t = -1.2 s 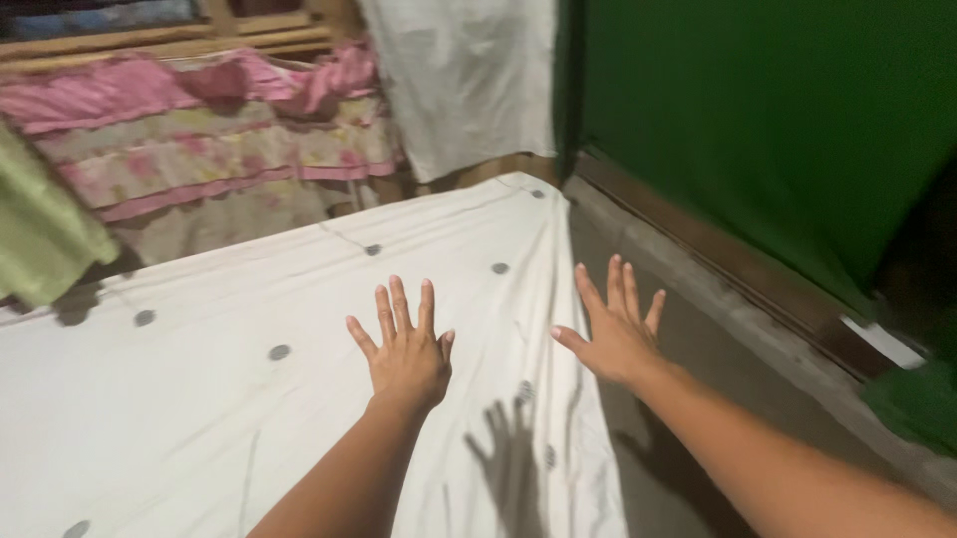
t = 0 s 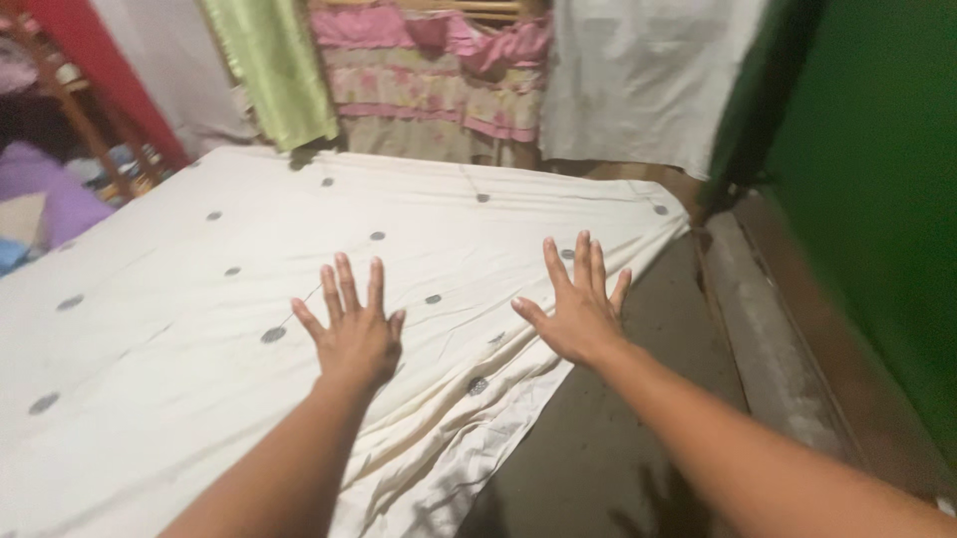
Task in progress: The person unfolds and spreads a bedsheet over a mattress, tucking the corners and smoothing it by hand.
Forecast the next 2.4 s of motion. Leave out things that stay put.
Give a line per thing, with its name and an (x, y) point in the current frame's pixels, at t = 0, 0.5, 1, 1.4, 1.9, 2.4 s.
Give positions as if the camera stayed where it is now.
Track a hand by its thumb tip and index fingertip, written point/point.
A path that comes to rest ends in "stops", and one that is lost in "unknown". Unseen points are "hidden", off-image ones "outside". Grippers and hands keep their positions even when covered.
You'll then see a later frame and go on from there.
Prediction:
left hand: (404, 309)/(375, 258) (247, 339)/(207, 284) (48, 381)/outside (3, 424)/outside (178, 406)/(163, 338) (185, 421)/(151, 357)
right hand: (518, 303)/(553, 238) (386, 308)/(422, 238) (220, 331)/(265, 258) (171, 376)/(225, 307) (322, 403)/(382, 333) (347, 428)/(397, 355)

